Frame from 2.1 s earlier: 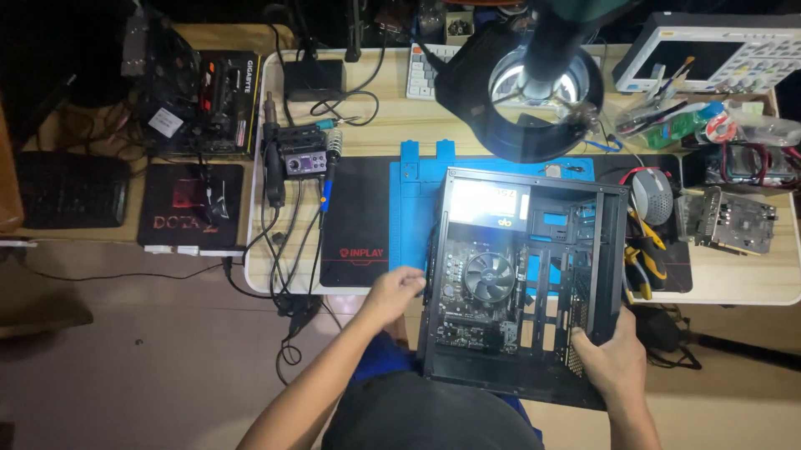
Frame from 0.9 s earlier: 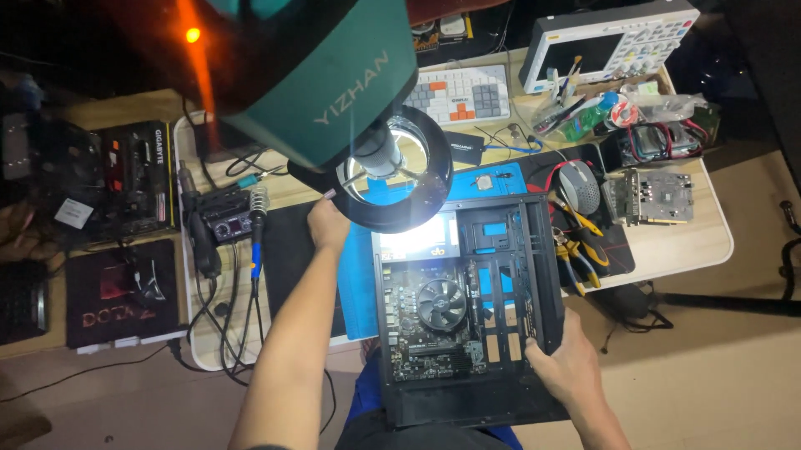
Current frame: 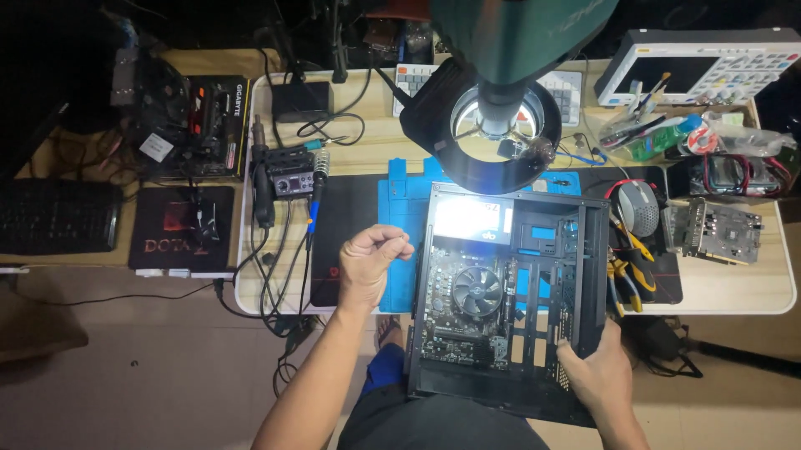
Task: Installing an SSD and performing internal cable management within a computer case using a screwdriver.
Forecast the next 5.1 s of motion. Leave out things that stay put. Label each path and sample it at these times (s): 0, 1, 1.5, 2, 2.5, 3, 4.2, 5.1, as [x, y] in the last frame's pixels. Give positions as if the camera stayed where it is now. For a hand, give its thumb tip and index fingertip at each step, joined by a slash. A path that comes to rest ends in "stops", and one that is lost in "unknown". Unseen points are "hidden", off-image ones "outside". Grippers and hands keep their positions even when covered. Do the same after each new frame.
open black computer case: [508, 300] [514, 278] [493, 277] stops
black 2.5-inch SSD: [521, 147] [521, 147] [521, 147] [517, 133] [543, 194] [476, 356] [426, 357] [551, 339]
blue USB adapter cable: [581, 156] [581, 156] [604, 161] [636, 168] [683, 177] [599, 324] [580, 224] [589, 193]
left hand: [403, 243]/[400, 234] [456, 257]/[459, 250] [456, 254]/[459, 253] [450, 255]/[458, 252] [459, 255]/[465, 249] [483, 364]/[468, 373] [416, 348]/[422, 338] [531, 339]/[525, 346]
right hand: [565, 343]/[602, 315] [557, 315]/[583, 294] [540, 164]/[541, 152] [548, 145]/[546, 139] [589, 199]/[590, 181] [522, 362]/[514, 348] [596, 239]/[580, 228] [572, 340]/[561, 327]

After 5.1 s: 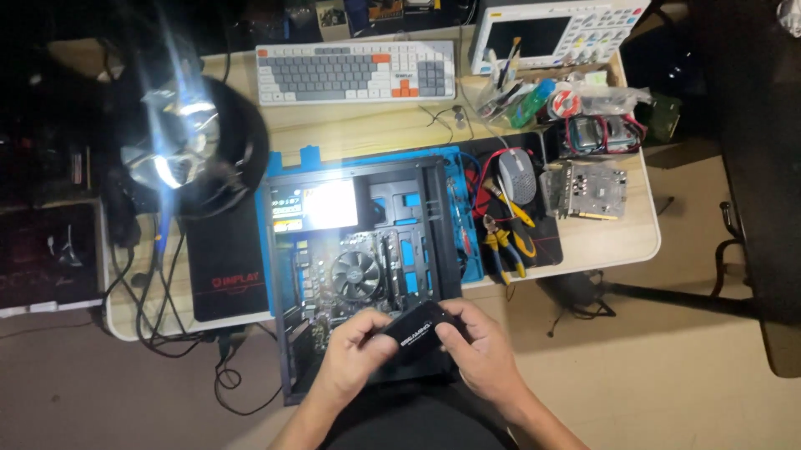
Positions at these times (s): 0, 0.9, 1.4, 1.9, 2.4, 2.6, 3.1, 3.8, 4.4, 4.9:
black 2.5-inch SSD: [417, 331] [373, 358] [368, 351] [370, 407] [408, 356] [421, 350] [426, 349] [417, 307] [429, 304] [429, 311]
left hand: [386, 339]/[393, 341] [379, 389]/[375, 323] [381, 391]/[381, 328] outside/[394, 394] [374, 371]/[414, 338] [399, 354]/[431, 336] [403, 366]/[414, 318] [426, 303]/[416, 282] [436, 291]/[437, 269] [439, 298]/[447, 283]
right hand: [438, 328]/[432, 315] [384, 370]/[394, 366] [417, 366]/[403, 357] [374, 336]/[351, 342] [438, 369]/[433, 388] [417, 379]/[432, 386] [428, 364]/[444, 376] [470, 360]/[472, 370] [497, 394]/[481, 379] [491, 388]/[475, 373]

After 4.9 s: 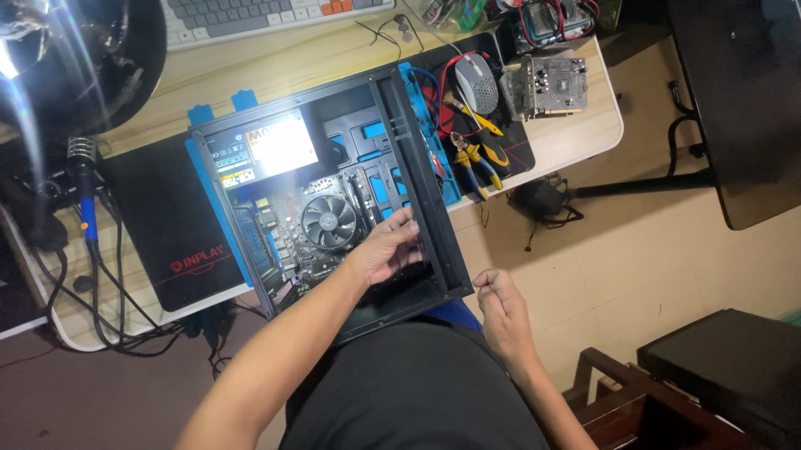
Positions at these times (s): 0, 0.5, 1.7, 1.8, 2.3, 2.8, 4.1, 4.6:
black 2.5-inch SSD: [414, 240] [412, 240] [426, 230] [425, 231] [408, 235] [375, 245] [371, 296] [381, 320]
left hand: [422, 224]/[426, 209] [410, 223]/[418, 209] [429, 217]/[440, 205] [429, 217]/[440, 205] [403, 226]/[412, 216] [370, 232]/[373, 211] [360, 267]/[378, 249] [371, 293]/[379, 271]
right hand: [489, 298]/[472, 288] [486, 293]/[471, 286] [492, 291]/[481, 292] [491, 292]/[481, 291] [504, 263]/[489, 258] [465, 169]/[448, 169] [499, 146]/[495, 141] [428, 121]/[422, 108]

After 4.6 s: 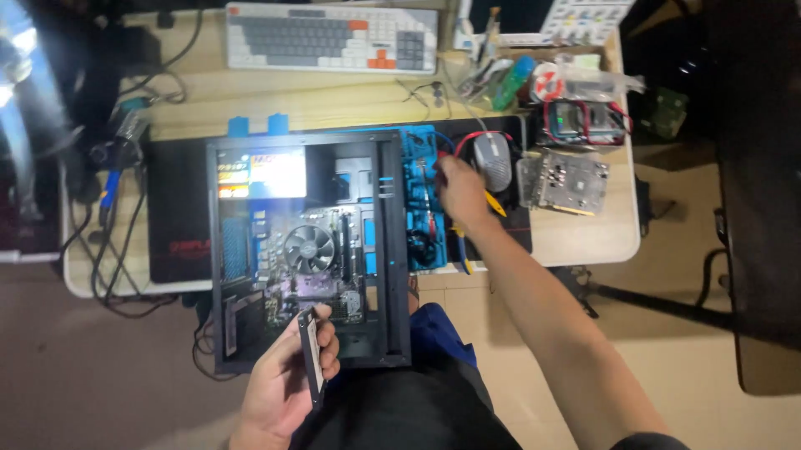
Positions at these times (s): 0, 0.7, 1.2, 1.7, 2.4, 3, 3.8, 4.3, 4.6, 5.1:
black 2.5-inch SSD: [310, 360] [284, 358] [282, 340] [313, 314] [389, 355] [367, 402] [347, 276] [327, 278] [322, 284] [321, 291]
red SATA cable: [466, 143] [460, 152] [476, 150] [543, 191] [436, 349] [425, 428] [385, 357] [329, 312] [398, 309] [390, 314]
left hand: [311, 331]/[328, 312] [285, 331]/[303, 311] [283, 314]/[304, 297] [316, 288]/[338, 285] [408, 318]/[431, 329] [390, 364]/[414, 372] [331, 279]/[343, 255] [313, 282]/[321, 263] [305, 285]/[310, 266] [305, 291]/[311, 272]
right hand: [440, 182]/[437, 169] [453, 181]/[448, 166] [461, 167]/[463, 167] [521, 200]/[546, 182] [486, 353]/[523, 323] [489, 335]/[480, 313] [390, 359]/[391, 327] [346, 318]/[341, 298] [339, 318]/[337, 305] [329, 322]/[332, 313]

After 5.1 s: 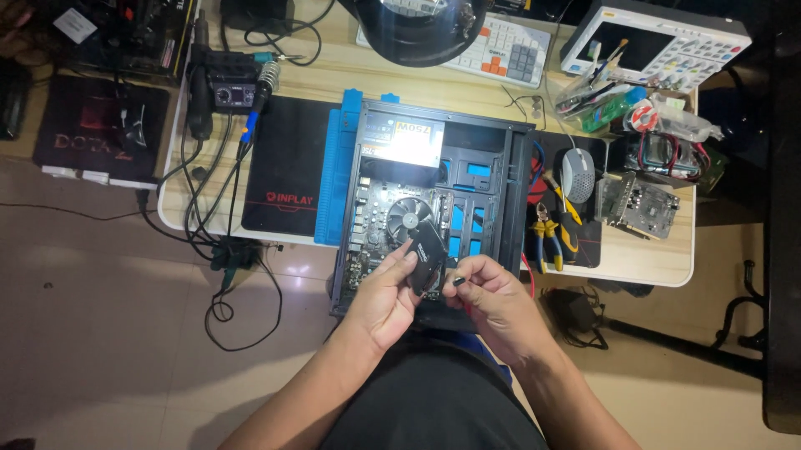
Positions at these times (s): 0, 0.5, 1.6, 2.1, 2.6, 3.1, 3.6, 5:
black 2.5-inch SSD: [425, 257] [424, 256] [418, 238] [417, 239] [429, 239] [456, 249] [463, 241] [467, 183]
red SATA cable: [529, 278] [540, 284] [568, 366] [579, 381] [575, 390] [586, 397] [549, 381] [425, 317]
left hand: [414, 254]/[414, 240] [414, 255]/[418, 244] [412, 237]/[385, 212] [408, 245]/[382, 218] [422, 245]/[395, 215] [480, 254]/[436, 218] [483, 247]/[476, 218] [477, 211]/[477, 171]
right hand: [454, 281]/[456, 274] [456, 275]/[457, 269] [456, 272]/[455, 257] [458, 272]/[458, 259] [467, 272]/[468, 261] [476, 289]/[479, 279] [500, 381]/[477, 370] [414, 357]/[423, 345]

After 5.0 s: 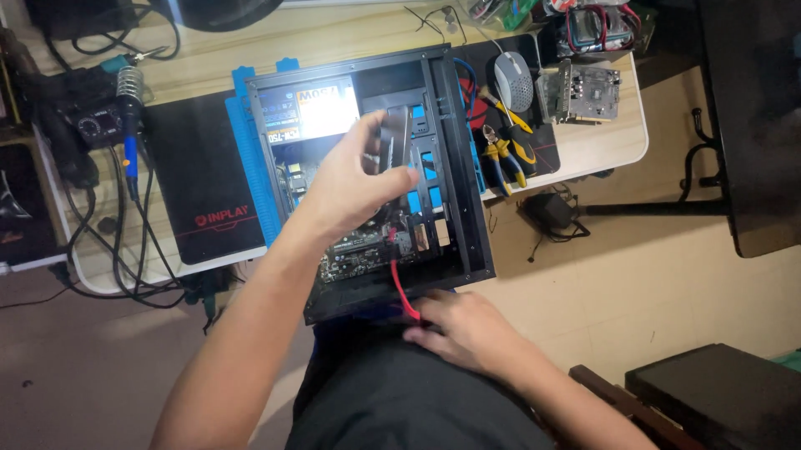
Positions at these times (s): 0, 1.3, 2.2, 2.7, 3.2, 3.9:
black 2.5-inch SSD: [396, 144] [418, 204] [434, 229] hidden hidden hidden
red SATA cable: [403, 297] [409, 282] [416, 282] [428, 284] stops
left hand: [416, 174]/[404, 125] [446, 215]/[408, 183] [450, 211]/[452, 199] [444, 226]/[452, 208] [444, 224]/[454, 202] [448, 219]/[455, 205]
right hand: [408, 336]/[414, 319] [478, 247]/[477, 233] [480, 247]/[484, 226] [480, 246]/[484, 226] [478, 245]/[481, 226] [438, 253]/[470, 209]

